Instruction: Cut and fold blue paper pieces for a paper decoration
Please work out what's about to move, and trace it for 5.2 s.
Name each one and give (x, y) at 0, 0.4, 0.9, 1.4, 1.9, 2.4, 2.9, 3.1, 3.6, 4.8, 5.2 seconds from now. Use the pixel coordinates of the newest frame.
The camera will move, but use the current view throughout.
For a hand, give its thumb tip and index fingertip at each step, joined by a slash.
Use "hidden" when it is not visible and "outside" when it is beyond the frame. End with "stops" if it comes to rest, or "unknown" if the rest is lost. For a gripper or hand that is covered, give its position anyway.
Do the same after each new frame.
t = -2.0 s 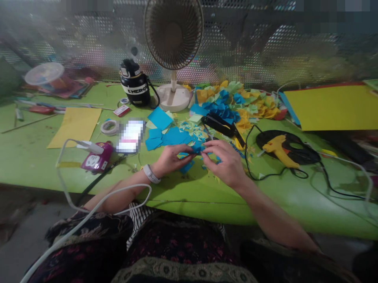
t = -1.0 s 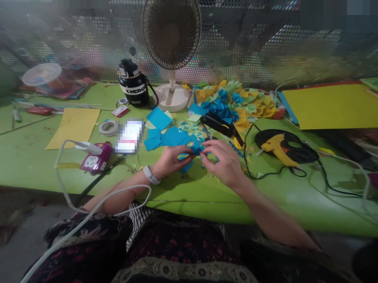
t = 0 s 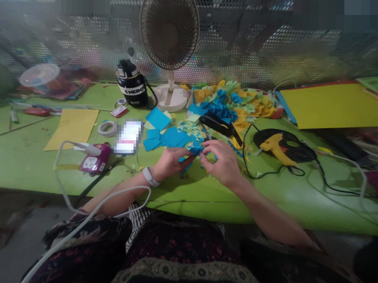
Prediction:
folded blue paper flower: (196, 149) (195, 149) (195, 148) (195, 146) (193, 144) (194, 143) (197, 137) (202, 128) (232, 100) hidden hidden
left hand: (195, 159)/(194, 157) (194, 158)/(194, 157) (193, 155)/(192, 154) (193, 155)/(190, 152) (192, 154)/(190, 153) (187, 150)/(190, 144) (185, 147)/(191, 140) (179, 137)/(182, 134) (177, 136)/(181, 131) (164, 124)/(167, 121) (167, 127)/(170, 125)
right hand: (202, 153)/(203, 157) (201, 153)/(202, 156) (207, 150)/(205, 150) (201, 152)/(199, 151) (199, 152)/(195, 151) (200, 150)/(197, 146) (204, 144)/(201, 140) (207, 141)/(205, 133) (231, 105)/(232, 98) (183, 138)/(182, 141) (183, 139)/(187, 143)

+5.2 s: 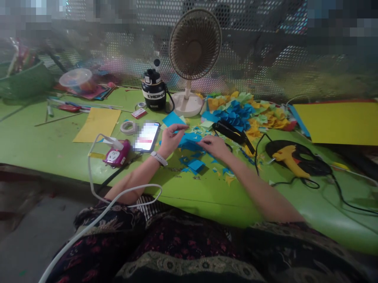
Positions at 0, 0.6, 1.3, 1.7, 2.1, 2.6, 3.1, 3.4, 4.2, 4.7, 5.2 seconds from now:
blue paper sheet: (193, 140) (196, 145) (203, 146) (203, 146) (203, 146) (203, 148) (206, 147) (205, 146) (203, 142) stops
left hand: (184, 130)/(187, 128) (196, 133)/(198, 139) (206, 152)/(206, 136) (206, 151)/(206, 136) (206, 151)/(206, 137) (206, 150)/(204, 135) (208, 154)/(207, 140) (206, 153)/(204, 138) (199, 145)/(197, 132) (203, 142)/(198, 143) (201, 141)/(194, 141)
right hand: (197, 143)/(200, 147) (205, 150)/(201, 150) (210, 150)/(212, 153) (210, 150)/(212, 154) (210, 149)/(213, 152) (210, 150)/(213, 156) (208, 154)/(210, 157) (208, 155)/(210, 158) (215, 149)/(215, 153) (210, 150)/(211, 153) (207, 155)/(207, 156)

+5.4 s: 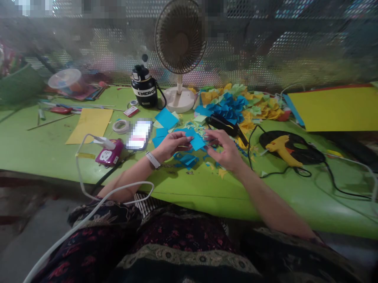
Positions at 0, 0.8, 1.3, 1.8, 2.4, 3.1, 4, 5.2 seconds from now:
blue paper sheet: (196, 141) (199, 142) (200, 146) (200, 147) (199, 147) (200, 149) (200, 148) (192, 141)
left hand: (192, 138)/(186, 139) (199, 148)/(194, 146) (199, 148)/(201, 147) (200, 148)/(200, 148) (200, 147)/(200, 149) (201, 149)/(196, 153) (200, 148)/(192, 151) (195, 138)/(188, 140)
right hand: (204, 147)/(201, 135) (199, 149)/(202, 150) (200, 145)/(204, 148) (199, 147)/(203, 149) (199, 147)/(203, 149) (199, 148)/(208, 156) (199, 147)/(204, 154) (218, 150)/(223, 150)

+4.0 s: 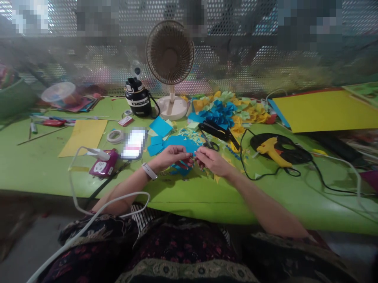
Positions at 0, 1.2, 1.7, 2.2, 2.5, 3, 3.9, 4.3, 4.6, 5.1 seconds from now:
blue paper sheet: (194, 155) (185, 147) (186, 146) stops
black-handled scissors: (211, 144) (210, 147) (212, 146) (201, 147) (196, 151) stops
left hand: (193, 154)/(186, 158) (188, 145)/(182, 147) (188, 143)/(183, 147) (185, 140)/(179, 143) (185, 141)/(180, 144) (186, 142)/(180, 145) stops
right hand: (193, 154)/(198, 160) (212, 155)/(217, 155) (218, 154)/(222, 156) (198, 154)/(204, 153) (193, 160)/(199, 159) (192, 161)/(201, 159) (192, 160)/(202, 160) stops

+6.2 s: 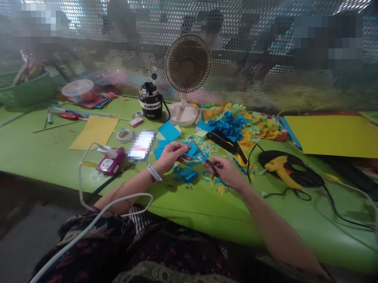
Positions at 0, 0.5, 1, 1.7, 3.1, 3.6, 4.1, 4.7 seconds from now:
blue paper sheet: (193, 149) (191, 149) (193, 152) (197, 158) (204, 166) (203, 158) (200, 156) (197, 157)
right hand: (201, 166)/(212, 169) (211, 161)/(216, 161) (208, 158)/(208, 158) (197, 166)/(200, 169) (208, 155)/(211, 166) (207, 156)/(209, 160) (207, 155)/(207, 163) (200, 163)/(203, 167)

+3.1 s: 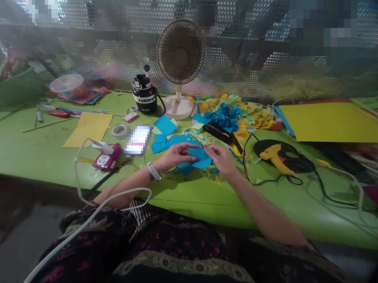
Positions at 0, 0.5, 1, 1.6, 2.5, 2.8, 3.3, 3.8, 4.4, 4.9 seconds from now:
blue paper sheet: (200, 157) (199, 149) (197, 148) (194, 149) (183, 146) hidden hidden hidden hidden hidden
small blue paper square: (160, 139) (160, 139) (160, 139) (160, 139) (160, 139) (160, 139) (163, 138) (184, 135) (195, 147) (194, 153)
left hand: (198, 160)/(199, 148) (191, 146)/(195, 140) (195, 152)/(195, 142) (195, 152)/(195, 144) (186, 150)/(180, 146) (196, 160)/(193, 161) (196, 160)/(193, 161) (187, 138)/(188, 136) (194, 148)/(191, 148) (197, 156)/(192, 156)
right hand: (204, 146)/(208, 157) (203, 147)/(206, 151) (203, 146)/(204, 155) (197, 154)/(200, 158) (196, 143)/(201, 146) (170, 141)/(168, 135) (164, 136)/(166, 138) (191, 135)/(190, 136) (201, 154)/(193, 153) (198, 155)/(199, 156)

